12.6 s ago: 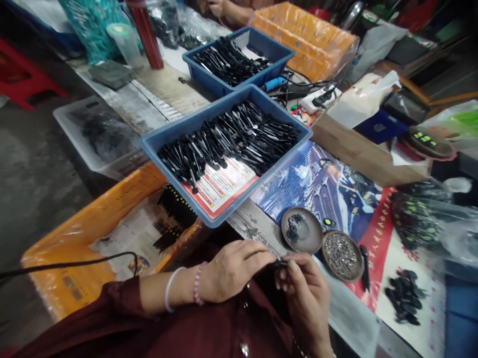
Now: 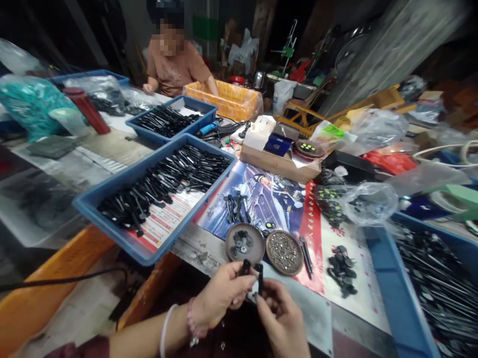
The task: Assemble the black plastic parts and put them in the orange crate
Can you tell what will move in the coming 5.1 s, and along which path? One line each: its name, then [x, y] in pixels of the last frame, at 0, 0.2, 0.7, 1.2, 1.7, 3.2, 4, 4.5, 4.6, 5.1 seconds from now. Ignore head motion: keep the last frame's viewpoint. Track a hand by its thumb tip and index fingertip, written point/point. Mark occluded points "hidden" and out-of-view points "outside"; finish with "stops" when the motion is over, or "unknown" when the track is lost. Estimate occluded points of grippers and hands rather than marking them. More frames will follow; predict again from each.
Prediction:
pair of black plastic compass legs: [252, 275] [242, 269] [212, 270] [209, 277] [206, 286] [217, 299] [212, 289] [213, 283] [212, 284] [236, 291]
small dark round washer: hidden hidden hidden hidden [227, 281] [219, 291] [218, 279] hidden hidden hidden
left hand: [257, 277]/[254, 277] [250, 277]/[244, 273] [222, 278]/[219, 281] [216, 285]/[213, 287] [213, 297]/[214, 294] [219, 292]/[216, 298] [220, 281]/[218, 286] [220, 261]/[217, 262] [221, 260]/[217, 262] [240, 282]/[234, 294]
right hand: [261, 292]/[260, 284] [240, 290]/[240, 286] [255, 260]/[257, 257] [250, 247]/[255, 250] [229, 273]/[230, 274] [219, 282]/[222, 297] [219, 288]/[223, 274] [208, 300]/[221, 270] [207, 300]/[218, 272] [244, 294]/[240, 278]

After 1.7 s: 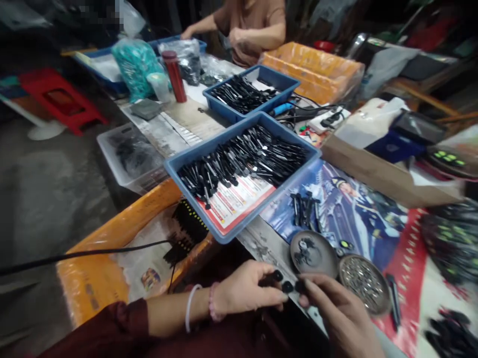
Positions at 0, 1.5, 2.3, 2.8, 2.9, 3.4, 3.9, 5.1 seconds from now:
pair of black plastic compass legs: [278, 282] [289, 300] [285, 289] [286, 282] [285, 283] [318, 306] [315, 301] [310, 315]
small dark round washer: [300, 286] [292, 293] [292, 282] hidden hidden hidden hidden hidden
left hand: [289, 299]/[285, 294] [293, 296]/[285, 297] [300, 288]/[291, 288] [304, 267]/[292, 262] [304, 266]/[292, 263] [324, 299]/[311, 306] [329, 306]/[307, 305] [323, 325]/[308, 316]
right hand: [308, 282]/[300, 279] [296, 286]/[291, 299] [300, 295]/[292, 276] [282, 299]/[287, 268] [282, 299]/[284, 270] [336, 318]/[322, 294] outside [342, 307]/[334, 308]

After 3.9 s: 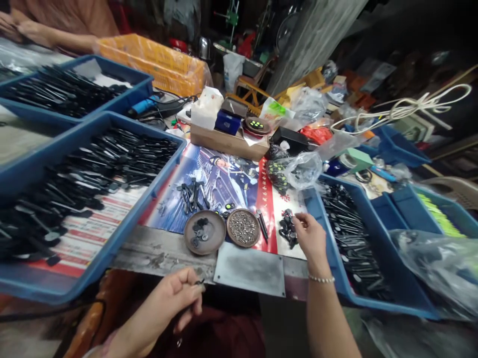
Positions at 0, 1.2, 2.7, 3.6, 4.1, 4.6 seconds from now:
pair of black plastic compass legs: [198, 284] [188, 304] [188, 298] [189, 298] [187, 320] hidden
black plastic cap with stem: hidden [206, 287] [196, 297] [195, 291] [201, 313] hidden
left hand: [205, 281]/[196, 292] [194, 306]/[191, 305] [193, 309]/[200, 282] [191, 299]/[199, 283] [185, 336]/[203, 310] unknown
right hand: [291, 216]/[291, 218] [206, 276]/[212, 277] [193, 278]/[209, 289] [198, 273]/[202, 287] [179, 331]/[183, 321] [189, 354]/outside

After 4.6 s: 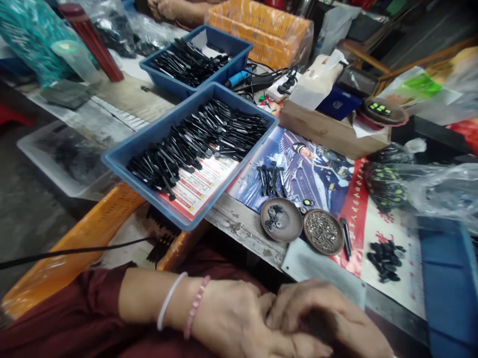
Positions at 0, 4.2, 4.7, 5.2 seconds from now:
pair of black plastic compass legs: hidden [267, 325] [266, 332] [261, 311]
right hand: [321, 333]/[283, 334] outside/[265, 315] [259, 319]/[249, 305] [254, 278]/[253, 293]

